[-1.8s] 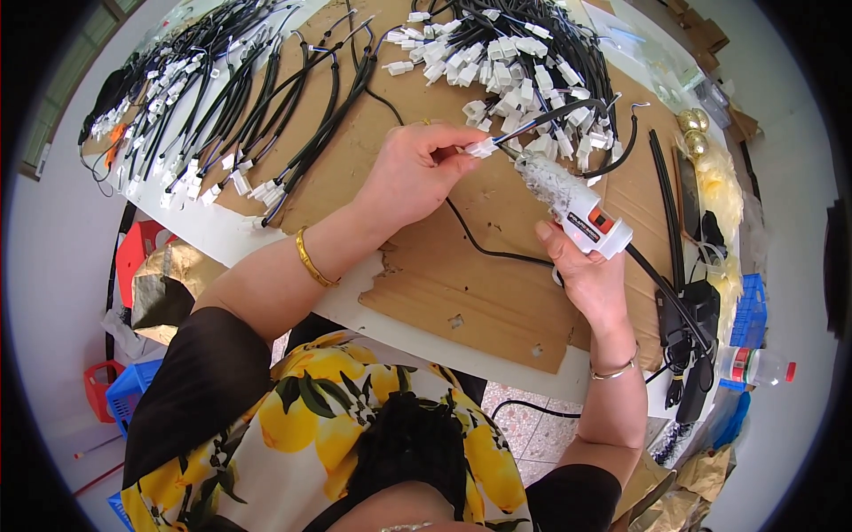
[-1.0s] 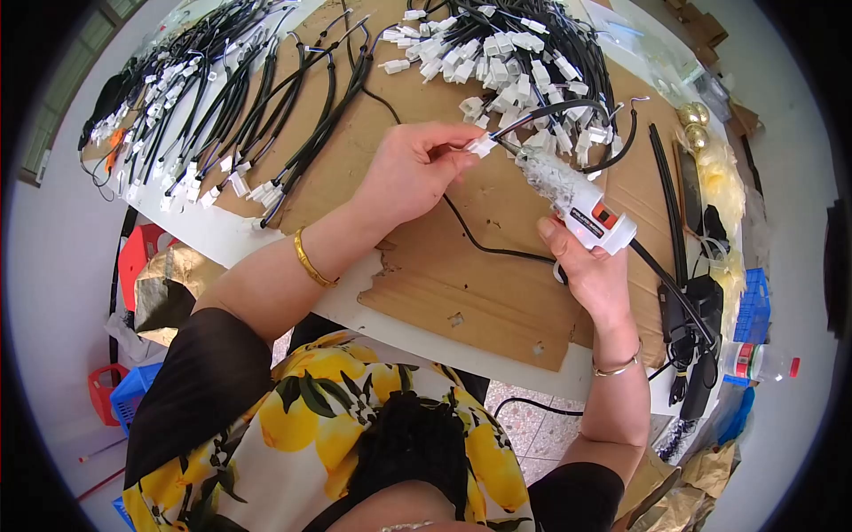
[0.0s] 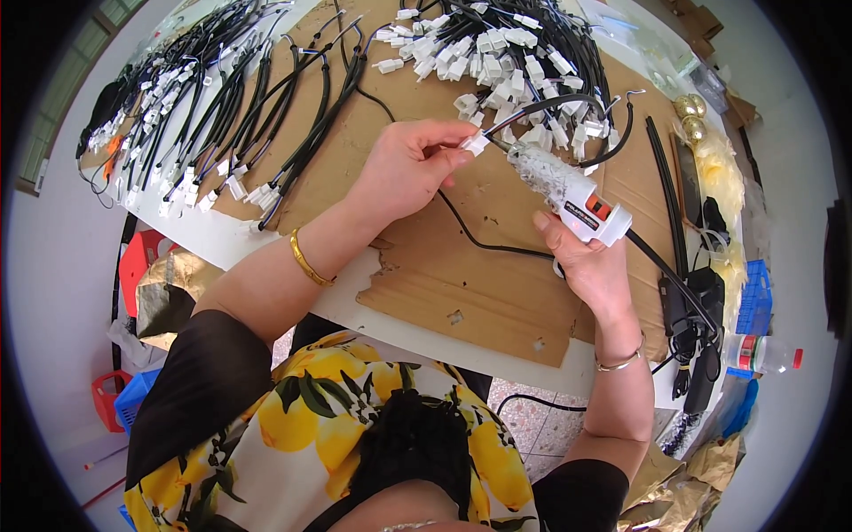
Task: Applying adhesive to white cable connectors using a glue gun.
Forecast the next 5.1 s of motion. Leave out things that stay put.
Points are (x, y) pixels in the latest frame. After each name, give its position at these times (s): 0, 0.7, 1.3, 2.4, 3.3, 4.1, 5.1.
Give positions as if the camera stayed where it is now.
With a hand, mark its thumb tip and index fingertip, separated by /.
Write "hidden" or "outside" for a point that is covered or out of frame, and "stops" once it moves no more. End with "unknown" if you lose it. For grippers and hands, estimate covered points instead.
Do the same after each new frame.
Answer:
white hot glue gun: (570, 197) (571, 197) (596, 190) (625, 178) (620, 187) (595, 201) (572, 200)
black cable with white connector: (543, 105) (574, 152) (539, 160) outside hidden (530, 72) (527, 62)
left hand: (463, 154)/(472, 133) (469, 162)/(483, 140) (451, 139)/(460, 129) outside (485, 56)/(477, 50) (465, 152)/(473, 128) (462, 151)/(466, 128)
right hand: (537, 220)/(545, 212) (537, 220)/(547, 213) (555, 212)/(565, 202) (588, 198)/(592, 180) (583, 204)/(585, 197) (553, 223)/(561, 217) (538, 227)/(548, 218)

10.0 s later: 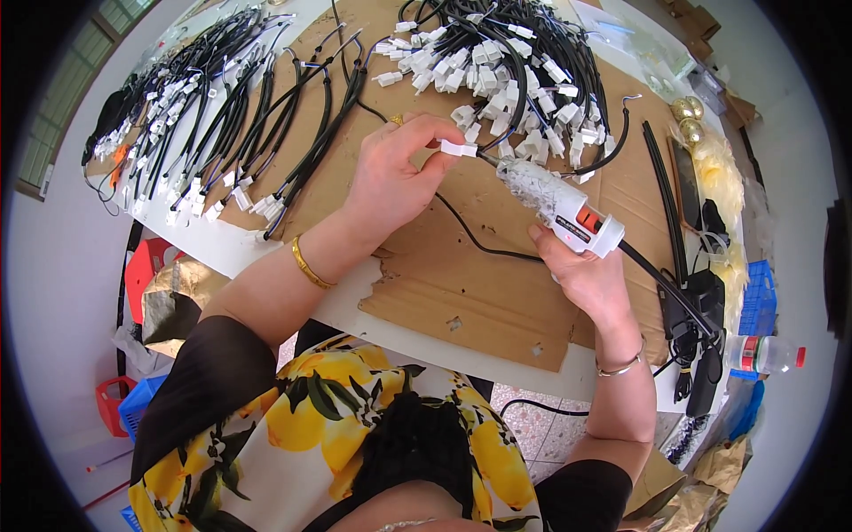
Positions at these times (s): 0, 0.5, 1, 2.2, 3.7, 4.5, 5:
white hot glue gun: (562, 207) (567, 205) (568, 204) (567, 201) (573, 197) (606, 197) (616, 196)
black cable with white connector: (522, 80) (522, 78) (523, 81) (523, 78) (524, 80) (516, 58) outside
left hand: (447, 151)/(456, 137) (456, 156)/(458, 137) (460, 165)/(461, 139) (459, 155)/(477, 150) (456, 155)/(481, 171) (451, 137)/(446, 122) outside
right hand: (534, 232)/(538, 228) (539, 227)/(546, 228) (540, 226)/(548, 231) (539, 226)/(548, 228) (544, 231)/(552, 225) (567, 226)/(570, 214) (579, 217)/(577, 213)

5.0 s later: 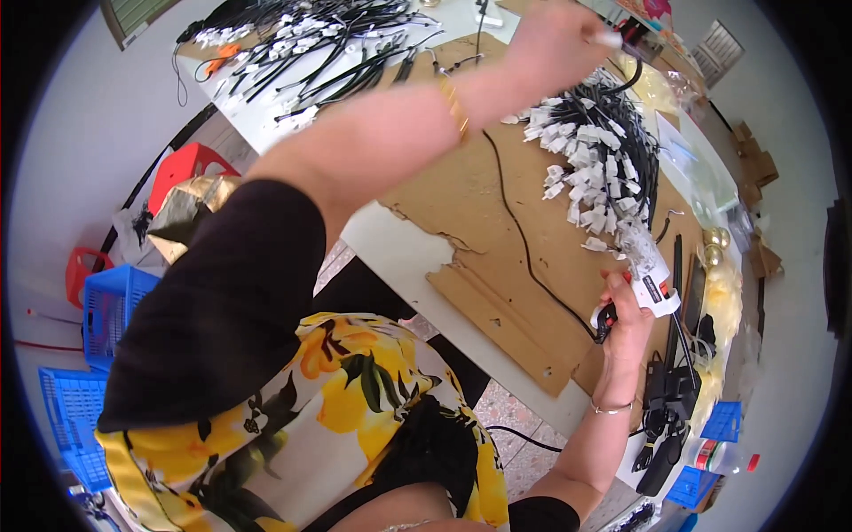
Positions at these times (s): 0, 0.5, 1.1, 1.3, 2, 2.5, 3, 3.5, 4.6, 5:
white hot glue gun: (647, 270) (647, 275) (646, 273) (643, 271) (639, 269) (638, 273) (634, 273) (625, 279) (633, 263) (645, 267)
black cable with white connector: (635, 77) hidden hidden hidden (441, 118) (432, 123) stops
black cable with white connector: hidden hidden hidden hidden hidden hidden hidden (619, 133) (602, 76) (595, 94)
left hand: (610, 50)/(600, 38) outside outside outside (381, 141)/(375, 120) (366, 142)/(361, 134) (428, 63)/(437, 51) (589, 99)/(592, 94) outside (658, 37)/(661, 39)
right hand: (617, 276)/(615, 274) (613, 282)/(620, 276) (615, 276)/(615, 285) (613, 278)/(613, 285) (610, 279)/(612, 276) (607, 281)/(609, 277) (603, 281)/(604, 277) (592, 288)/(598, 279) (603, 271)/(609, 271) (613, 273)/(617, 267)

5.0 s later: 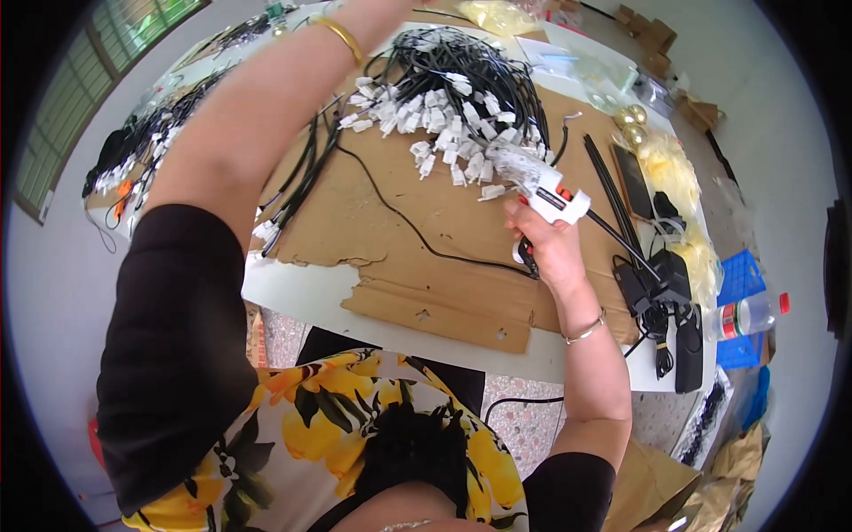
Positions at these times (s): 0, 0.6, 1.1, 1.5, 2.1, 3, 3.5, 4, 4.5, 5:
white hot glue gun: (541, 185) (548, 176) (572, 180) (569, 169) (569, 176) (555, 184) (551, 186) (549, 184) (554, 168) (544, 160)
black cable with white connector: (420, 58) (419, 95) outside (419, 82) (432, 133) (425, 105) (439, 129) (283, 110) hidden hidden
left hand: outside (410, 140)/(424, 136) outside (443, 111)/(449, 115) (453, 210)/(465, 184) (447, 169)/(453, 143) (453, 197)/(457, 185) (288, 154)/(292, 136) (134, 180)/(134, 180) (138, 146)/(139, 150)
right hand: (509, 210)/(513, 202) (517, 196)/(518, 189) (543, 196)/(542, 194) (541, 188)/(540, 188) (534, 185)/(533, 190) (521, 192)/(522, 194) (519, 200)/(519, 201) (519, 198)/(520, 193) (530, 180)/(530, 186) (516, 165)/(516, 165)

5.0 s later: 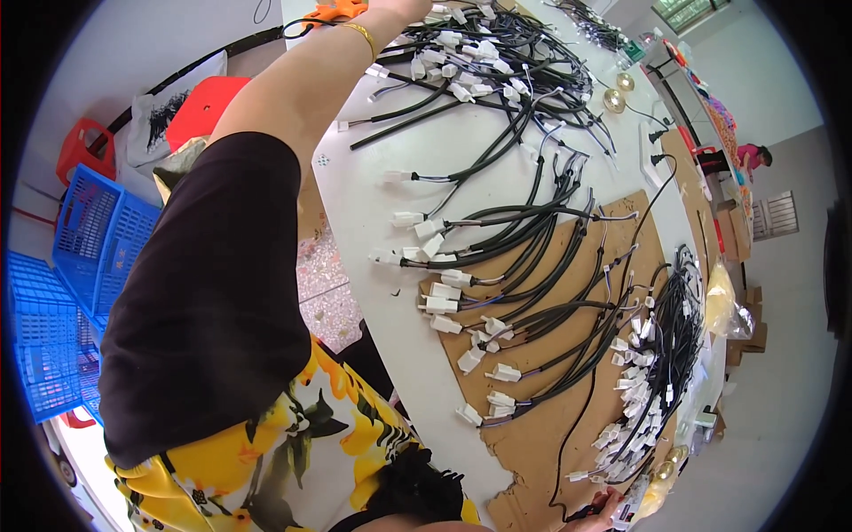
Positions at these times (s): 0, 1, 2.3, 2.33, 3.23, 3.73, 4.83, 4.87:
white hot glue gun: (630, 505) (622, 505) (617, 508) stops
bunch of black cables with white connectors: (513, 40) (513, 40) (539, 94) (536, 91) (528, 51) (528, 45) (551, 35) (559, 37)
left hand: outside outside (511, 48)/(490, 27) (500, 42)/(483, 22) (476, 66)/(488, 27) (480, 61)/(500, 30) (506, 11)/outside (510, 8)/outside
right hand: (621, 488)/(621, 484) (609, 492)/(602, 485) (606, 496)/(599, 493) (605, 495)/(599, 493) (602, 496)/(595, 493) (602, 492)/(603, 486) (602, 494)/(594, 491) (602, 494)/(594, 491)

